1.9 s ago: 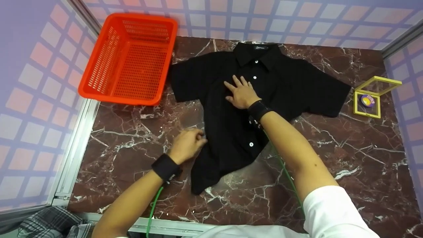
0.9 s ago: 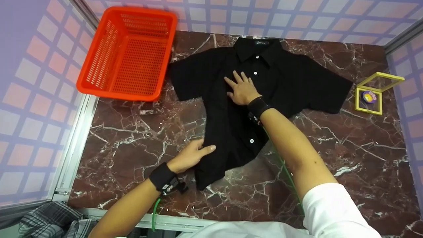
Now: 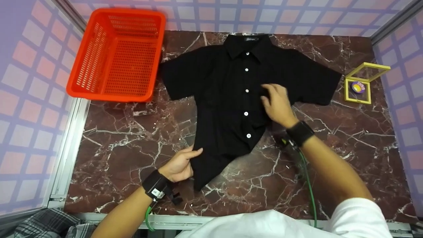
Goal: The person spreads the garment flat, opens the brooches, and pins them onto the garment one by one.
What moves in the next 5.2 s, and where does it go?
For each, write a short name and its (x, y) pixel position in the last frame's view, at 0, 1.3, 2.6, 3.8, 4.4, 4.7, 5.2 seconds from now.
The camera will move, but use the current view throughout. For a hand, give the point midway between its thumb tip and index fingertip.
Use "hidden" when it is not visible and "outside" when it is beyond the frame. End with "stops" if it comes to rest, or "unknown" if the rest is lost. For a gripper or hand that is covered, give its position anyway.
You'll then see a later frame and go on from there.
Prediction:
left hand: (204, 142) (194, 134) (249, 105) (247, 108) stops
right hand: (260, 89) (284, 97) (266, 105) (279, 122) (289, 124) (294, 130) (301, 124)

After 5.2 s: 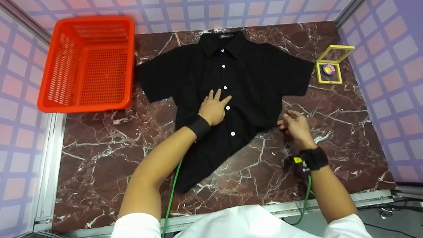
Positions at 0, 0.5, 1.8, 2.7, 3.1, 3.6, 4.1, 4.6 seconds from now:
right hand: (281, 111) (272, 105) (277, 116) (284, 111) (283, 122) (284, 133) (283, 148) (285, 147)

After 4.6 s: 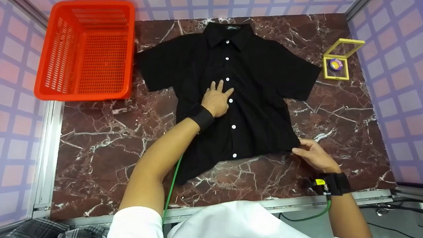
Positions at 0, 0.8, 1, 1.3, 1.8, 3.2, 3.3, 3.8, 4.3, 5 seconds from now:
right hand: (287, 143) (284, 146) (284, 143) (283, 142) (276, 145) (294, 171) (296, 171) (297, 169) (294, 117) (266, 78)

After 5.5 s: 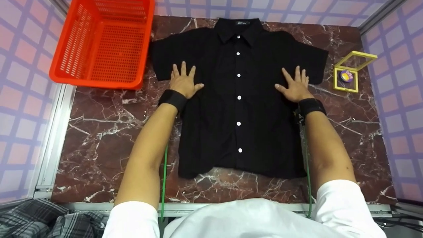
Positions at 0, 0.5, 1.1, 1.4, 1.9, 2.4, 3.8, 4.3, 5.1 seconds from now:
right hand: (277, 74) (259, 90) (241, 161) (238, 158) (240, 142) (240, 141) (303, 83) (340, 73) (342, 71)

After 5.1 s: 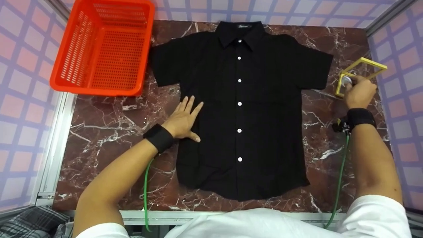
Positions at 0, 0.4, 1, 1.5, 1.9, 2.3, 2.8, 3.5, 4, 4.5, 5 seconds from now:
round purple and yellow brooch: (347, 81) (335, 78) (315, 66) (301, 59) (293, 57) (288, 57) (280, 56) (277, 54) stops
left hand: (199, 119) (202, 118) (225, 75) (256, 55) (265, 62) (263, 60) (266, 55) (266, 53) (266, 54) (267, 55) (266, 57)
right hand: (348, 75) (334, 73) (312, 64) (299, 58) (290, 57) (285, 59) (277, 56) (273, 55) stops

